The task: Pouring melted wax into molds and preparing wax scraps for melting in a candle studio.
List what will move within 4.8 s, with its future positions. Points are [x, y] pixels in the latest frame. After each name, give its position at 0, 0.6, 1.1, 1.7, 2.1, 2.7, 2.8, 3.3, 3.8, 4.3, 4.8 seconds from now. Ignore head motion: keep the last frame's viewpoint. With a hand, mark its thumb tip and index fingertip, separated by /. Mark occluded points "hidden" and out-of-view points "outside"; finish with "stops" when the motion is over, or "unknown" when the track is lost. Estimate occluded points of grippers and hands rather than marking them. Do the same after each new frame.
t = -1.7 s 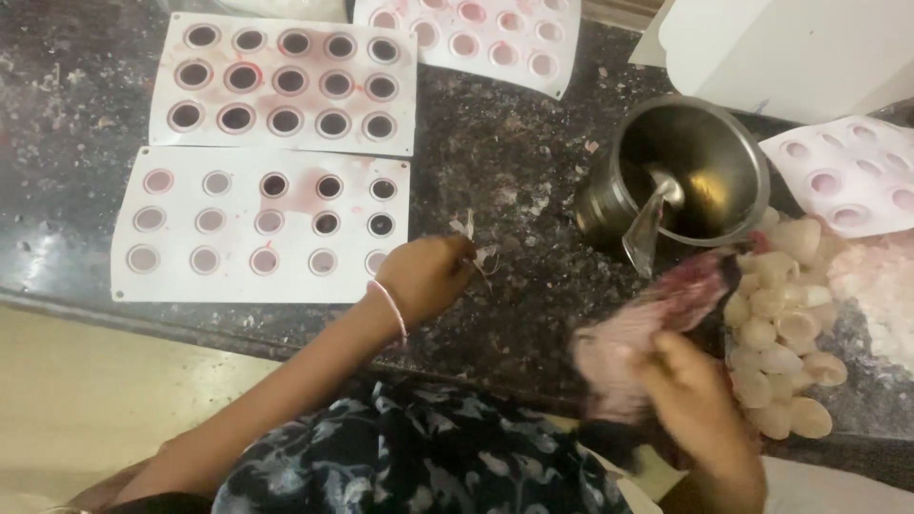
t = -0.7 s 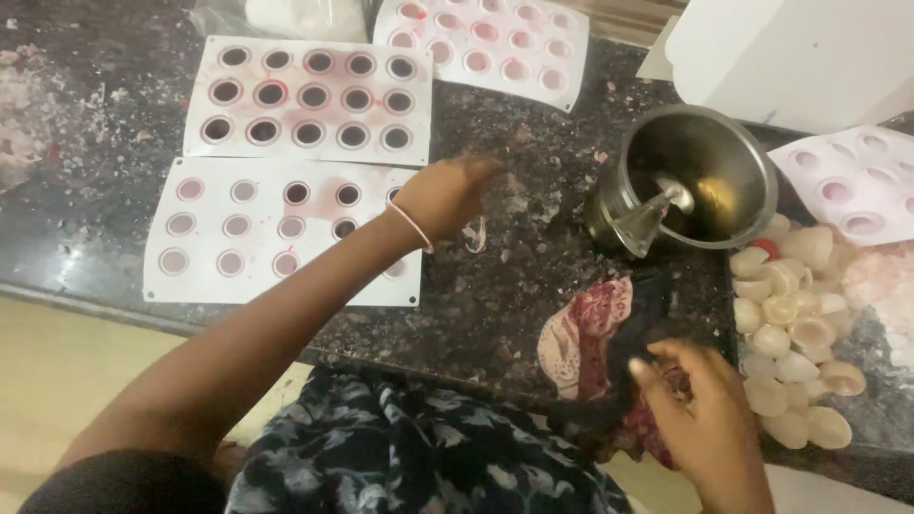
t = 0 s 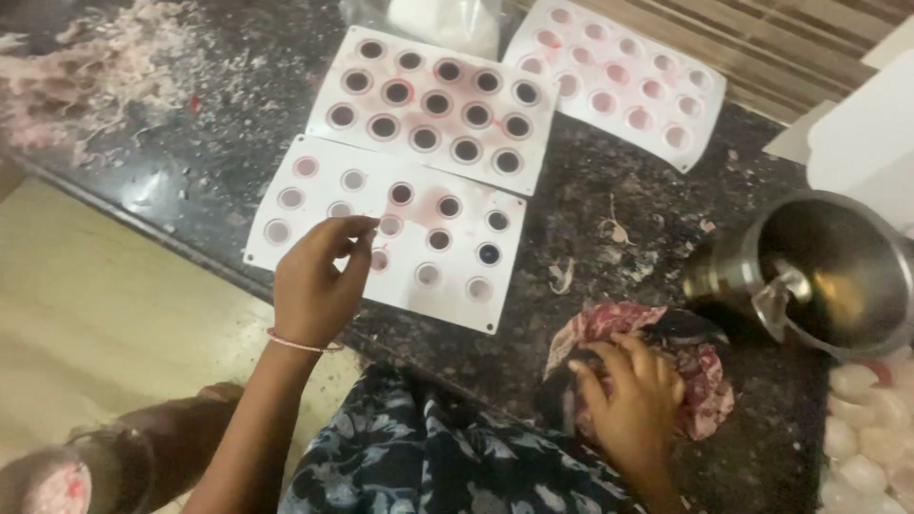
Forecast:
red patterned cloth with black edge: [640, 364] [645, 340] stops
white silicone mold with five dark-filled cavities: [388, 228] [388, 228] [368, 223] [359, 224] [362, 221] [367, 232] [369, 232] [369, 227] [370, 223] stops
left hand: [371, 242]/[373, 227] [234, 196]/[233, 186] [246, 182]/[254, 185] [242, 175]/[247, 176] [248, 171]/[253, 174] [281, 139]/[283, 123] [280, 141]/[282, 123] [282, 134]/[285, 136] [280, 128]/[284, 131] [282, 131]/[285, 133] [293, 107]/[294, 105]
right hand: [565, 375]/[586, 349] [501, 277]/[517, 261] [472, 283]/[481, 282] [460, 294]/[462, 302] [461, 295]/[467, 301] [509, 272]/[509, 272] [510, 265]/[509, 264] [506, 218]/[502, 218] [502, 228]/[498, 223] [505, 218]/[504, 212] [504, 216]/[501, 210]

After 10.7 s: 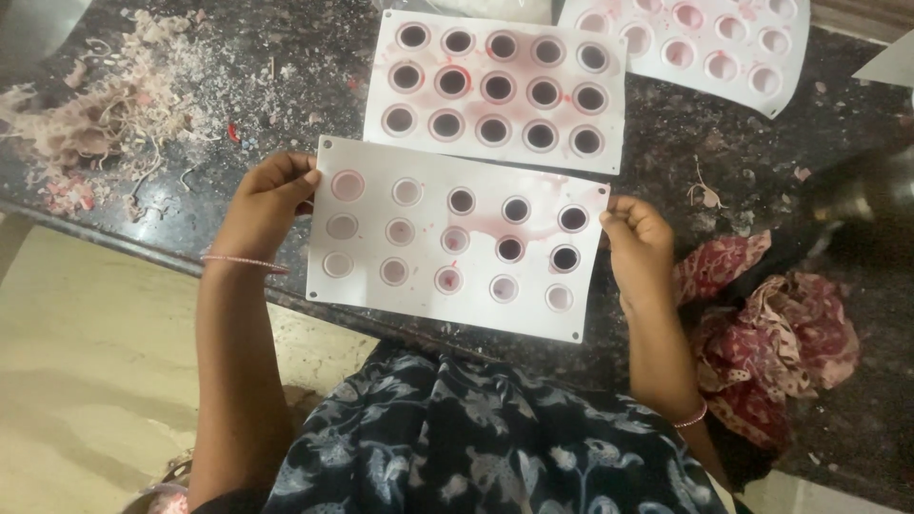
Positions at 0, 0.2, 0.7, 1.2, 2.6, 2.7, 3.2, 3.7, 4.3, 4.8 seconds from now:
left hand: [313, 171]/[323, 174] [313, 171]/[324, 174] [315, 171]/[325, 172] [317, 170]/[328, 171] [321, 168]/[331, 170] [322, 169]/[331, 171] [324, 168]/[334, 172] [326, 171]/[331, 170] [335, 139]/[335, 130] [363, 113]/[366, 110]
right hand: [605, 215]/[599, 205] [606, 214]/[600, 204] [606, 214]/[601, 202] [606, 211]/[600, 201] [595, 273]/[588, 266] [597, 272]/[590, 266] [598, 269]/[592, 263] [594, 269]/[590, 263] [627, 180]/[634, 170] [622, 162]/[618, 155]

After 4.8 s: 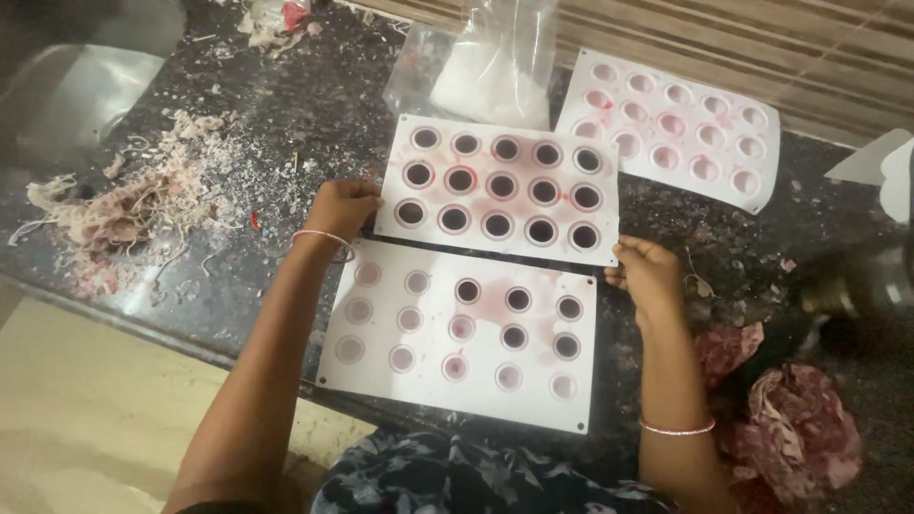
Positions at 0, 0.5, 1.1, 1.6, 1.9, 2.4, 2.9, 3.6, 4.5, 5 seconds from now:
red patterned cloth with black edge: [785, 411] [785, 411] [785, 411] [785, 411] [785, 411] [785, 411] [785, 411] [785, 411] [821, 447] [790, 452]
left hand: [379, 201]/[382, 198] [377, 200]/[379, 201] [375, 202]/[376, 205] [372, 205]/[376, 210] [368, 207]/[372, 214] [366, 206]/[371, 207] [321, 238]/[314, 229] [338, 340]/[335, 339] [649, 464]/[639, 441] outside/[787, 454]
right hand: [620, 247]/[615, 240] [618, 251]/[615, 247] [618, 253]/[615, 250] [615, 256]/[612, 254] [611, 261]/[606, 261] [621, 266]/[614, 264] [677, 399]/[717, 366] [685, 445]/[733, 427] outside outside

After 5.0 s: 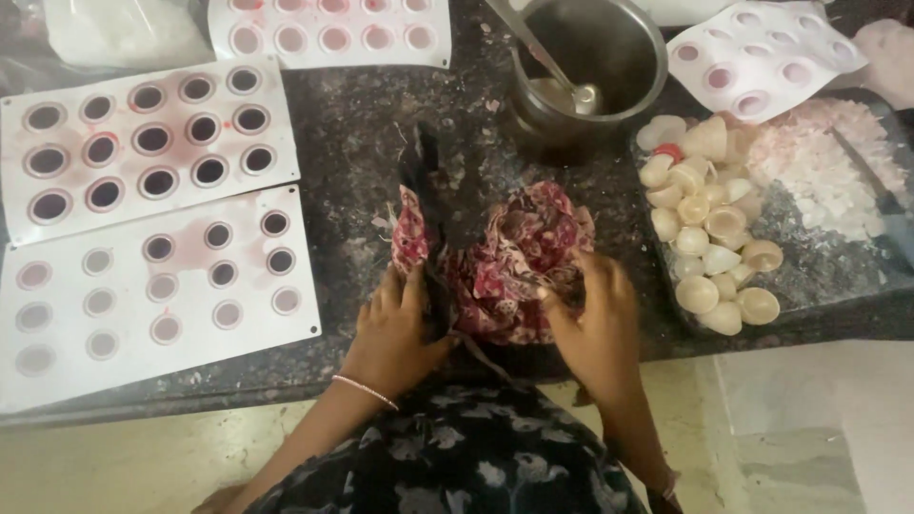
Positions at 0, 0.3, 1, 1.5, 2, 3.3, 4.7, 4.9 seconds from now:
red patterned cloth with black edge: [493, 264] [503, 249] [571, 247] [588, 341] [884, 387] hidden hidden hidden
left hand: [452, 338]/[420, 257] [500, 325]/[490, 271] [496, 427]/[491, 399] outside outside/[648, 488] outside/[895, 468] outside/[446, 502] [427, 446]/[414, 423]
right hand: [543, 289]/[573, 249] [506, 342]/[541, 245] [615, 301]/[607, 268] [686, 414]/[662, 377] outside outside [591, 392]/[588, 378] [546, 328]/[543, 310]

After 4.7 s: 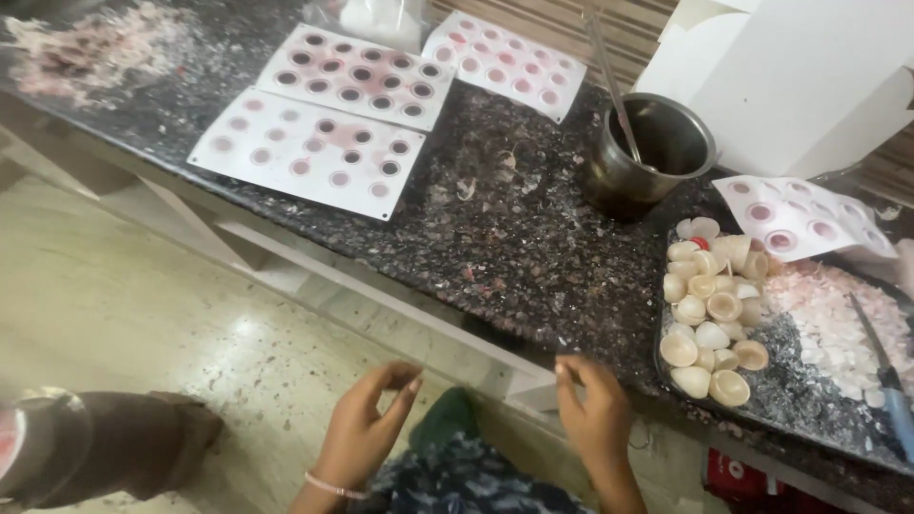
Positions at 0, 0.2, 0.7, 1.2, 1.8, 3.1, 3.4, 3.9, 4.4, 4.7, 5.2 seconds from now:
small wax scrap with wick: [508, 161] [508, 161] [508, 161] [504, 153] [518, 191] hidden hidden hidden hidden hidden hidden
left hand: [415, 387]/[413, 371] [426, 312]/[425, 297] [474, 232]/[474, 222] [516, 167]/[511, 146] [525, 168]/[504, 158] [521, 155]/[526, 143] [523, 163]/[530, 137] [524, 151]/[530, 138] stops
right hand: [561, 370]/[563, 360] [548, 302]/[553, 291] [516, 216]/[525, 206] [538, 274]/[541, 263] [553, 264]/[557, 259] [557, 257]/[562, 253] stops

